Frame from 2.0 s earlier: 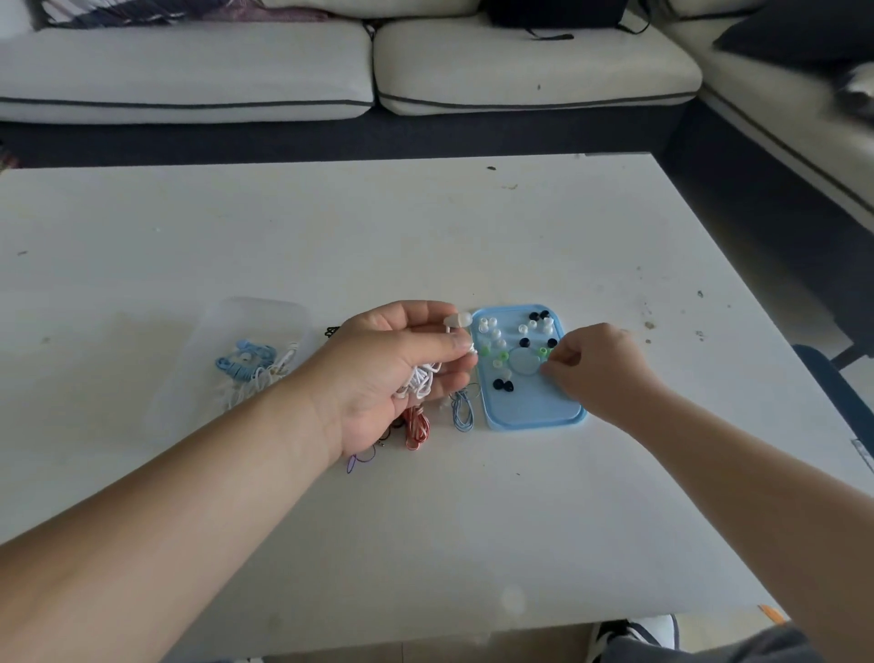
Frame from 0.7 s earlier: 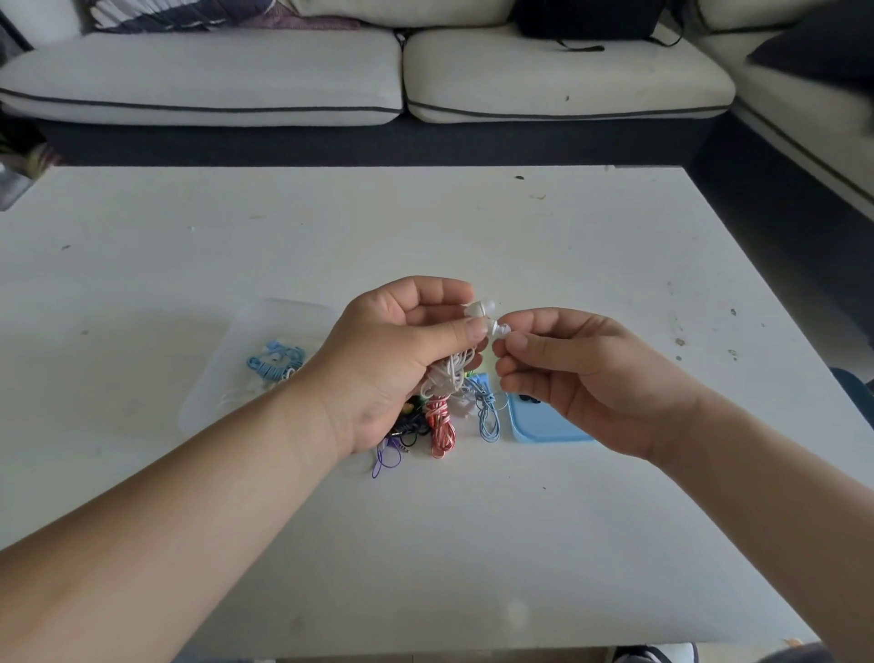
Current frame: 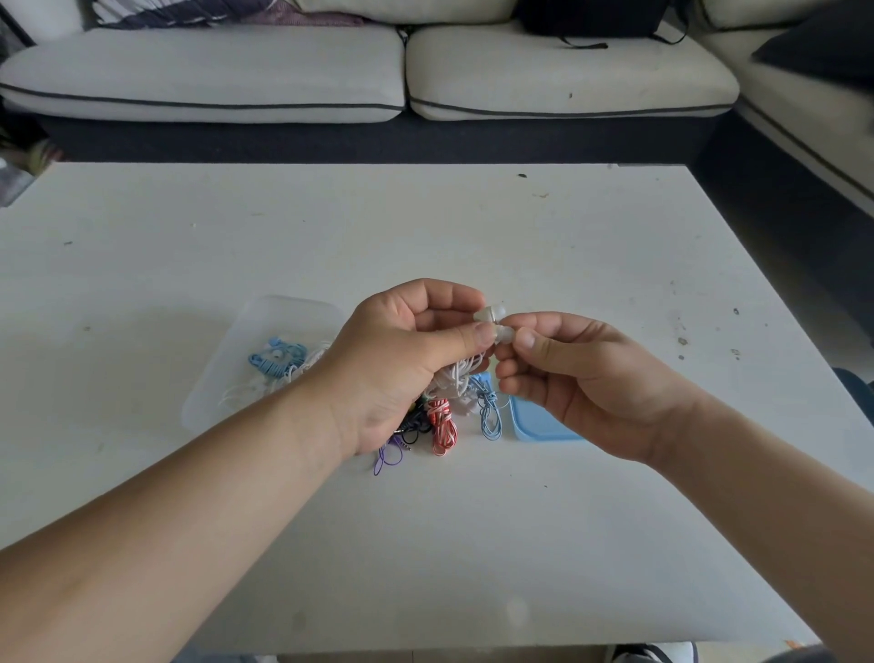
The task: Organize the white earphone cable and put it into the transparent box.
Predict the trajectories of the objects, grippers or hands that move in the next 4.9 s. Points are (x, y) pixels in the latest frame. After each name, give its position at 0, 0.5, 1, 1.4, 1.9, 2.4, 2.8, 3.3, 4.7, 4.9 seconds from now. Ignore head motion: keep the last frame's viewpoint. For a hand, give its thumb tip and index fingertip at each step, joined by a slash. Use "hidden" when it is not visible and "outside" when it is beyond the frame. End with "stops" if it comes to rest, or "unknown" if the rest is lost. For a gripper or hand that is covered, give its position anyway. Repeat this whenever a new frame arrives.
white earphones with coiled cable: (462, 366) (447, 368) (280, 357) (297, 383) (293, 387) stops
second white earphones with coiled cable: hidden hidden (370, 411) (370, 411) (370, 411) (378, 378) (384, 352) (358, 348) (502, 394) (504, 409)
left hand: (491, 338)/(485, 303) (479, 333)/(468, 303) (296, 317)/(292, 303) (286, 384)/(291, 377) (316, 367)/(317, 380) (402, 407)/(403, 377) (384, 357)/(376, 364) (364, 331)/(387, 319) (522, 353)/(527, 350) (533, 361)/(537, 361)
right hand: (520, 343)/(493, 340) (507, 343)/(491, 351) (371, 358)/(374, 376) (325, 391)/(327, 409) (410, 371)/(400, 387) (478, 392)/(457, 385) (448, 380)/(446, 371) (411, 353)/(397, 313) (545, 388)/(541, 376) (535, 397)/(533, 391)

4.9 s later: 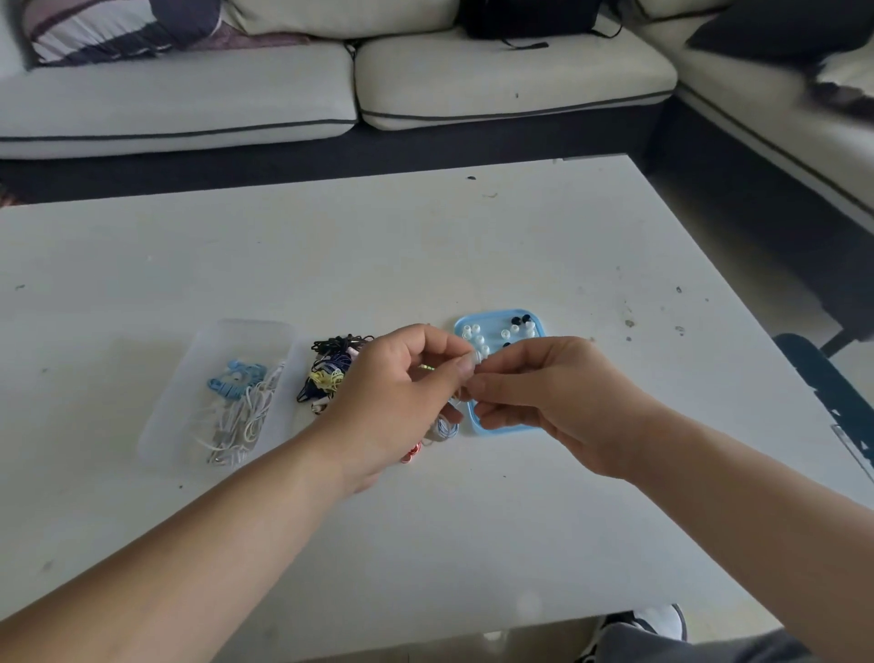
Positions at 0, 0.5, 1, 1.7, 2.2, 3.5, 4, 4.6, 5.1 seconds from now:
second white earphones with coiled cable: (445, 407) (445, 385) (440, 405) (414, 389) (414, 370) (412, 358) (405, 352) (403, 388) (397, 406)
white silicone ear tip: hidden (487, 380) (487, 376) (460, 352) (430, 326) (421, 322) (406, 327) (433, 337) (430, 341)
left hand: (469, 359)/(472, 358) (456, 358)/(455, 349) (447, 379)/(447, 378) (424, 352)/(427, 341) (424, 329)/(427, 321) (419, 326)/(422, 319) (408, 321)/(410, 317) (426, 337)/(435, 330) (430, 343)/(438, 336)
right hand: (474, 392)/(474, 386) (552, 338)/(540, 334) (503, 371)/(502, 382) (460, 351)/(462, 349) (451, 339)/(441, 336) (447, 337)/(438, 333) (434, 335)/(421, 331) (454, 346)/(444, 345) (448, 345)/(448, 336)

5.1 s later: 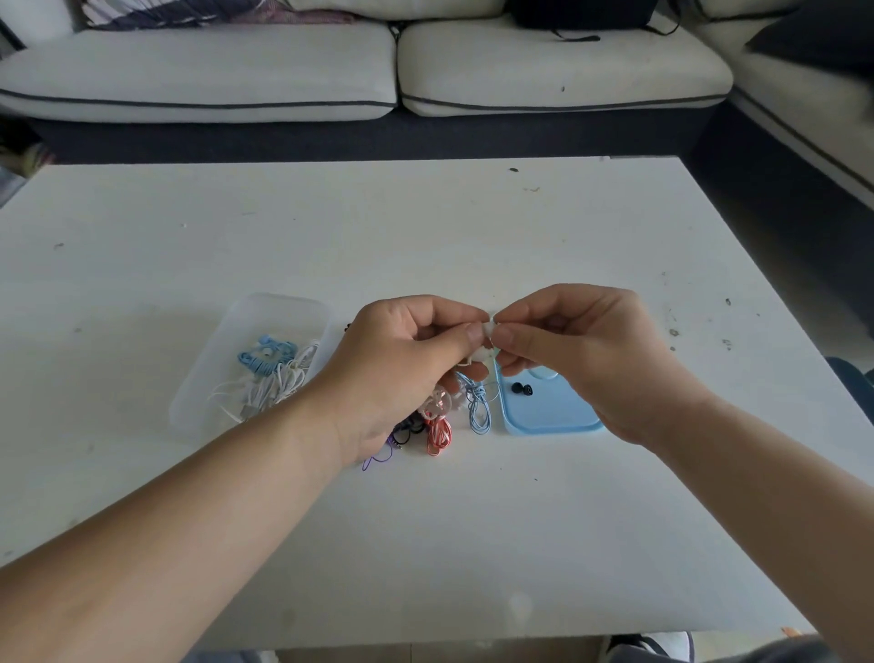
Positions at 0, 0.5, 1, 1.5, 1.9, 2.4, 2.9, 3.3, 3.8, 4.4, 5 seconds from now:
second white earphones with coiled cable: (440, 396) (440, 397) (439, 397) (465, 364) (464, 370) (436, 390) (439, 385) (437, 383) (424, 370) stops
white silicone ear tip: (490, 331) (501, 330) (497, 327) (497, 329) (497, 332) (487, 324) (486, 320) (481, 322) (467, 306) (470, 301) (470, 298)
white silicone ear tip: hidden hidden hidden hidden hidden hidden (517, 367) (510, 354) (501, 337) (489, 314) (483, 311)
left hand: (479, 334)/(487, 327) (481, 333)/(492, 329) (479, 334)/(487, 330) (478, 335)/(486, 329) (481, 337)/(490, 333) (474, 329)/(477, 325) (471, 330)/(475, 320) (470, 342)/(469, 316) (457, 329)/(452, 299) (467, 324)/(462, 291) (465, 320)/(457, 289)
right hand: (499, 338)/(500, 328) (516, 334)/(498, 335) (513, 330)/(502, 327) (518, 339)/(501, 347) (509, 341)/(504, 338) (512, 338)/(495, 329) (540, 328)/(517, 324) (528, 367)/(522, 375) (506, 346)/(508, 348) (499, 330)/(488, 315) (495, 325)/(476, 321)

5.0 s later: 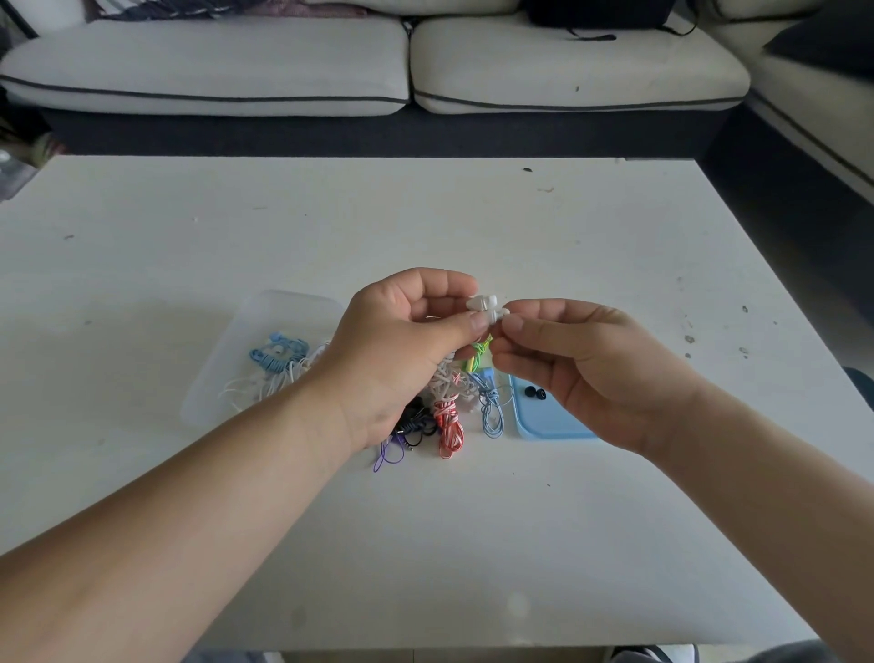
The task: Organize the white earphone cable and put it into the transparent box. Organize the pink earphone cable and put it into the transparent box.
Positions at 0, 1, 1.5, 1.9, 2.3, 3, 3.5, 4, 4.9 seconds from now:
second white earphones with coiled cable: (447, 375) (451, 378) (456, 384) (456, 389) (452, 393) (461, 390) (343, 379) (279, 368) (279, 368)
white silicone ear tip: (503, 314) (502, 321) (501, 321) (499, 326) (504, 338) (500, 331) (372, 299) hidden hidden
left hand: (485, 323)/(477, 291) (488, 327)/(482, 297) (486, 336)/(491, 309) (488, 342)/(498, 316) (491, 344)/(506, 326) (485, 336)/(490, 322) (365, 306)/(364, 297) (272, 344)/(273, 321) (410, 413)/(412, 417)
right hand: (515, 329)/(494, 324) (516, 328)/(500, 328) (513, 331)/(504, 321) (512, 335)/(512, 328) (521, 341)/(510, 332) (517, 333)/(502, 343) (418, 322)/(414, 334) (334, 355)/(331, 367) (471, 388)/(475, 407)

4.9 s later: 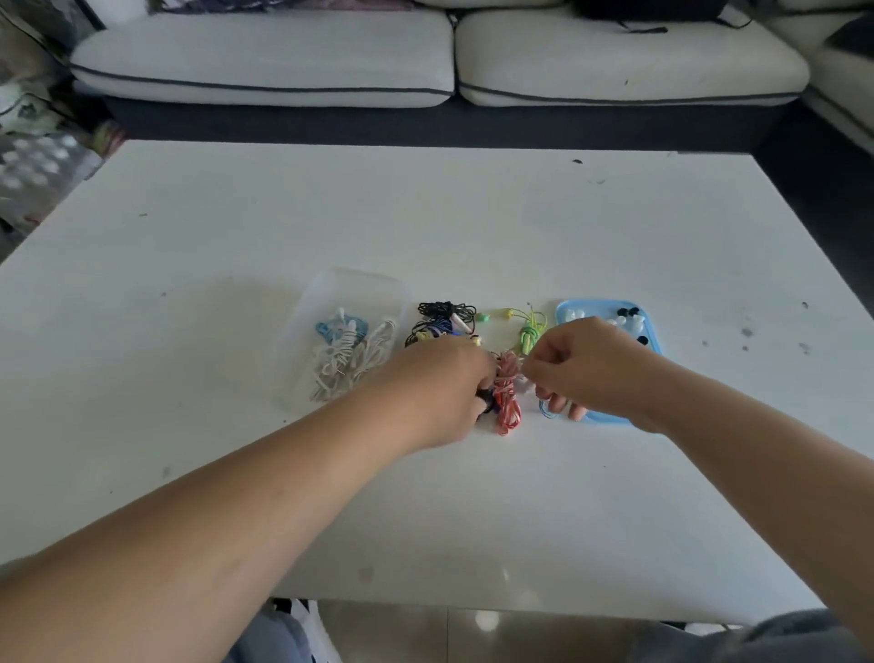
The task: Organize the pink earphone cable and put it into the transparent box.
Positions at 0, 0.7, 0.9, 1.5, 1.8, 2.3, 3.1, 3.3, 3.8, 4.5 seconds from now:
pink-red earphones with coiled cable: (507, 396) (491, 311) (484, 339) (483, 348) (468, 378) (533, 419) (539, 425) (541, 399) (518, 363) (524, 381)
left hand: (473, 389)/(474, 393) (500, 320)/(527, 300) (514, 316)/(528, 305) (522, 281)/(544, 279) (527, 314)/(526, 315) (586, 339)/(610, 341) (615, 359)/(611, 369) (607, 338)/(607, 342) (572, 290)/(573, 299) (605, 280)/(613, 283)
right hand: (534, 367)/(538, 386) (542, 375)/(545, 351) (541, 355)/(526, 301) (544, 330)/(522, 322) (558, 323)/(532, 328) (611, 361)/(586, 343) (620, 372)/(591, 391) (622, 362)/(600, 365) (607, 356)/(597, 347) (606, 371)/(573, 353)

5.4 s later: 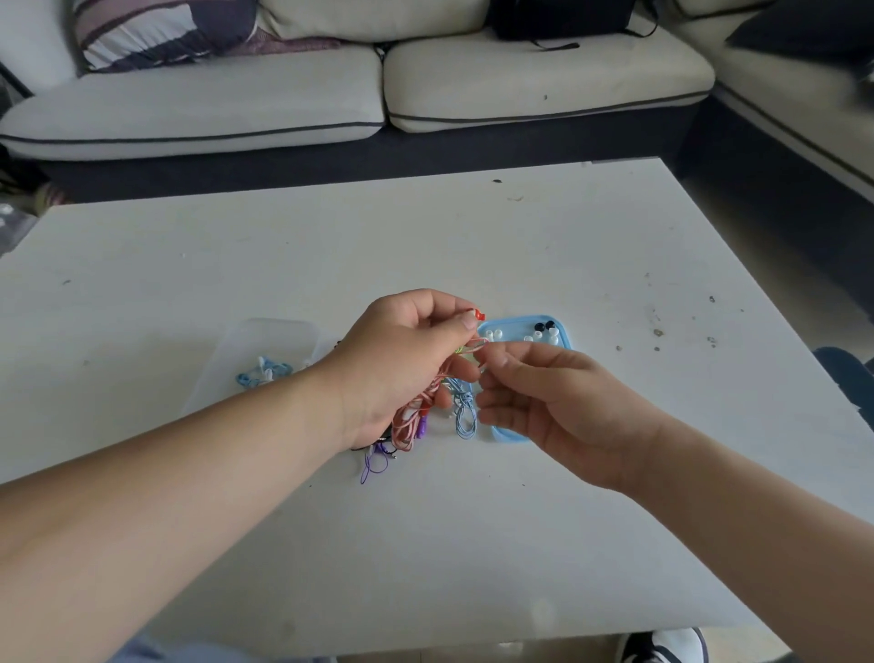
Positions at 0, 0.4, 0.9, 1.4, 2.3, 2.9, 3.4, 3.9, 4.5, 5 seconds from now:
pink-red earphones with coiled cable: (414, 413) (408, 424) (408, 434) (438, 431) (412, 438) (408, 433) (396, 435) (466, 352) (466, 336) (470, 336)
black silicone ear tip: hidden hidden hidden (514, 397) (517, 405) (487, 345) (486, 335) stops
left hand: (473, 321)/(480, 321) (475, 325)/(485, 328) (487, 341)/(500, 339) (486, 333)/(498, 339) (469, 354)/(480, 353) (466, 350)/(479, 348) (467, 342)/(479, 335) (469, 334)/(476, 335) stops
right hand: (491, 359)/(478, 370) (481, 380)/(465, 378) (496, 370)/(486, 371) (530, 369)/(525, 372) (532, 402)/(529, 414) (496, 363)/(482, 357) (497, 352)/(484, 351) (486, 354)/(482, 353) (485, 355)/(467, 351) (491, 350)/(484, 346)

